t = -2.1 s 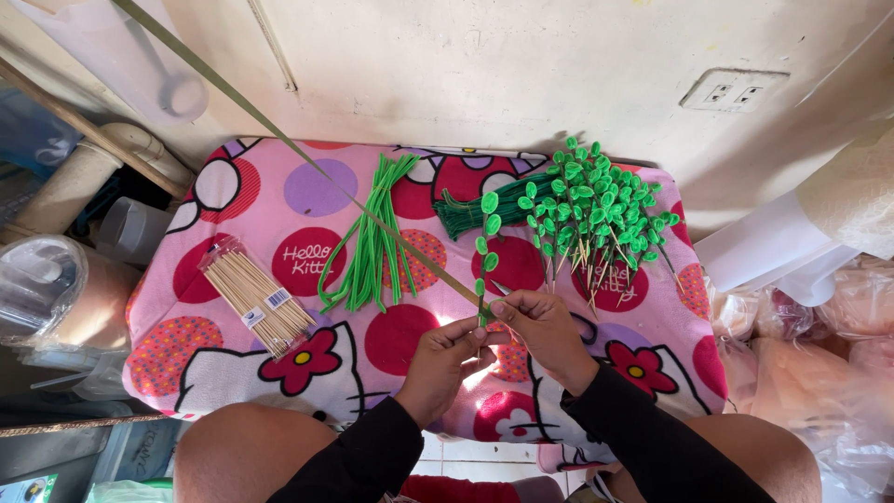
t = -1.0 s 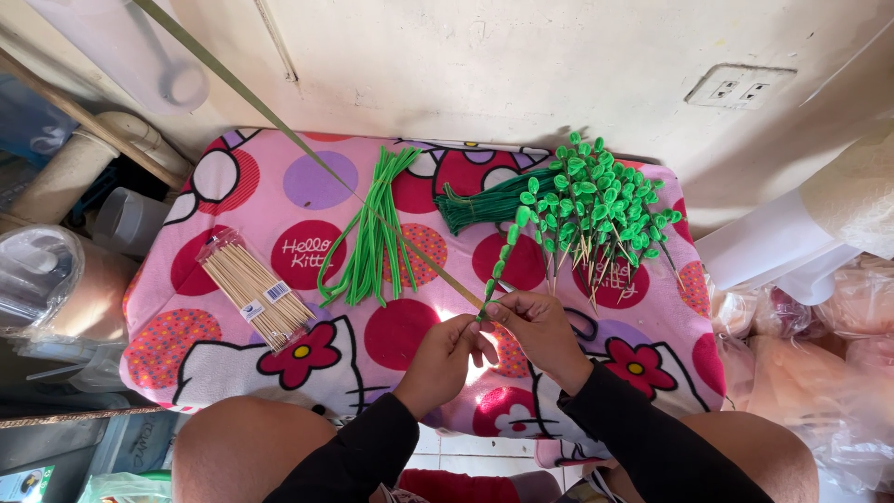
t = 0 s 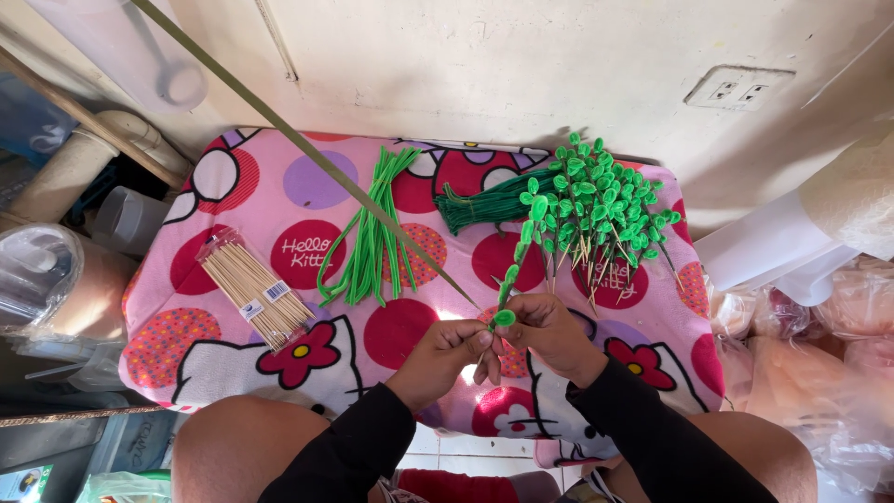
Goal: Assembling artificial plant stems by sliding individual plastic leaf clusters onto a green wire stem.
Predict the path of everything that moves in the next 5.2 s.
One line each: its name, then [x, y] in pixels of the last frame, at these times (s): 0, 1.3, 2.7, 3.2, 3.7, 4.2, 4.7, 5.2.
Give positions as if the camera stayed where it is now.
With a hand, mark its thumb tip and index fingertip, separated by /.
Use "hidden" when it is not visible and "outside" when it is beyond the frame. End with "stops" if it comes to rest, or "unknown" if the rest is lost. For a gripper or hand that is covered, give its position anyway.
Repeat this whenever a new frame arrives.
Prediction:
leafy green stem: [515, 268] [521, 277] [499, 249] [510, 254] [525, 256] [548, 267] [528, 262] [548, 262]
left hand: [492, 335]/[500, 355] [497, 337]/[511, 343] [493, 332]/[499, 327] [500, 346]/[502, 336] [508, 354]/[515, 353] [497, 354]/[510, 354] [508, 352]/[509, 349] [494, 346]/[521, 360]
right hand: [481, 337]/[489, 338] [497, 334]/[492, 344] [505, 312]/[488, 306] [494, 325]/[490, 328] [492, 337]/[499, 343] [504, 336]/[488, 331] [489, 338]/[501, 341] [506, 337]/[503, 351]

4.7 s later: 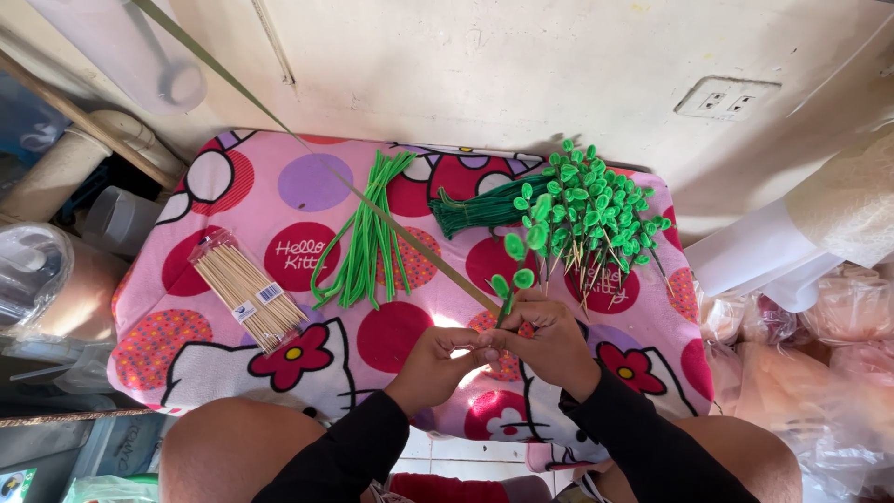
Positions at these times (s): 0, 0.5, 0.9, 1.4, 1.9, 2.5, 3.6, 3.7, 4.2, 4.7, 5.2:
leafy green stem: [522, 265] [542, 266] [538, 261] [535, 263] [526, 261] [524, 258] [391, 232] [390, 233] [391, 238] [399, 237] [401, 235]
olive green floral tape strip: [319, 159] [320, 159] [335, 158] [313, 156] [307, 155] [309, 157] [253, 173] [251, 176] [269, 164] [258, 167] [261, 169]
dark-handled scissors: [540, 315] [540, 315] [540, 315] [540, 315] [540, 315] [540, 315] [533, 310] [539, 313] [495, 353] [492, 352] [487, 346]
left hand: [502, 355]/[503, 351] [488, 349]/[515, 362] [494, 353]/[488, 332] [489, 342]/[494, 343] [485, 352]/[495, 353] [486, 347]/[494, 351] [444, 305]/[435, 296] [443, 303]/[435, 295] [450, 313]/[437, 292] [451, 316]/[437, 278] [454, 320]/[439, 277]
right hand: [483, 340]/[495, 343] [500, 340]/[497, 353] [489, 325]/[496, 339] [491, 315]/[490, 345] [494, 329]/[486, 354] [491, 323]/[484, 347] [549, 347]/[556, 330] [539, 357]/[548, 344] [499, 377]/[523, 392] stops

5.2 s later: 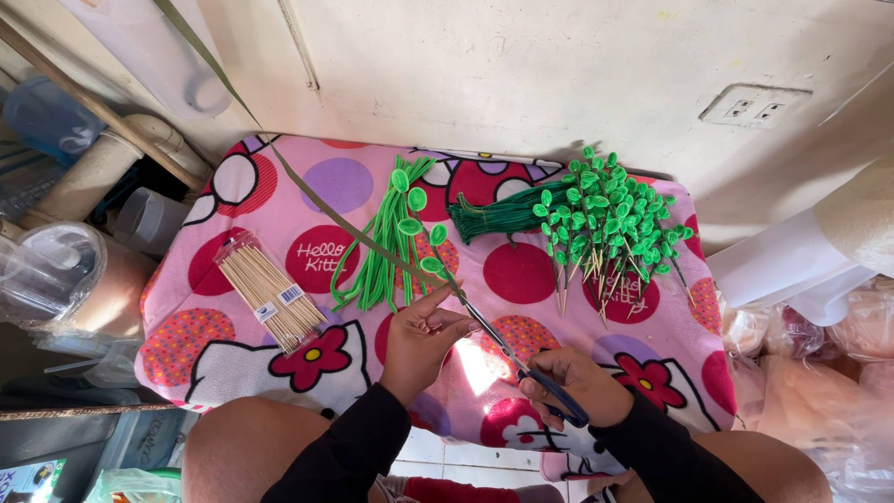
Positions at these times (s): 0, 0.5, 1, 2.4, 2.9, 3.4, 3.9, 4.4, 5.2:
leafy green stem: [423, 239] [426, 240] [422, 240] [502, 264] [506, 265] [521, 230] hidden hidden hidden
olive green floral tape strip: [293, 173] [292, 177] [295, 150] stops
dark-handled scissors: [508, 352] [511, 351] [533, 338] [542, 318] stops
left hand: [475, 324]/[460, 281] [477, 324]/[463, 283] [476, 325]/[475, 303] [502, 362]/[503, 303] [505, 365]/[504, 305] [510, 371]/[482, 289] [512, 383]/[544, 344] [543, 442]/[570, 409] [510, 467]/[575, 418]
right hand: [519, 383]/[541, 400] [520, 383]/[549, 403] [529, 359]/[555, 375] [492, 333]/[493, 340] [496, 327]/[498, 343] [529, 305]/[514, 296] [466, 433]/[479, 394] [463, 465]/[492, 420] [415, 392]/[423, 363]

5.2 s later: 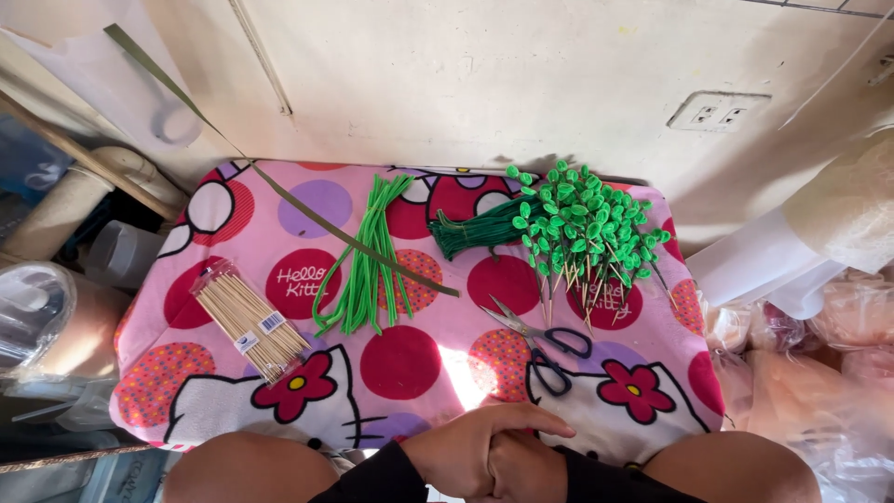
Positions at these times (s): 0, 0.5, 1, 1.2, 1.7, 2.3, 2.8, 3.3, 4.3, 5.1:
left hand: [503, 491]/[566, 435] [521, 443]/[489, 442] [517, 408]/[478, 440] [505, 388]/[470, 412] [523, 420]/[486, 444] [508, 412]/[484, 435] [505, 392]/[490, 414] [511, 400]/[487, 426] [501, 457]/[500, 432] [518, 479]/[518, 355]
right hand: [406, 415]/[414, 384] [491, 499]/[491, 478] [463, 481]/[485, 466] [471, 479]/[483, 463] [503, 408]/[492, 382] [495, 490]/[515, 487] [488, 468]/[487, 452] [488, 474]/[452, 399] [484, 424]/[511, 430] [489, 419]/[480, 418]

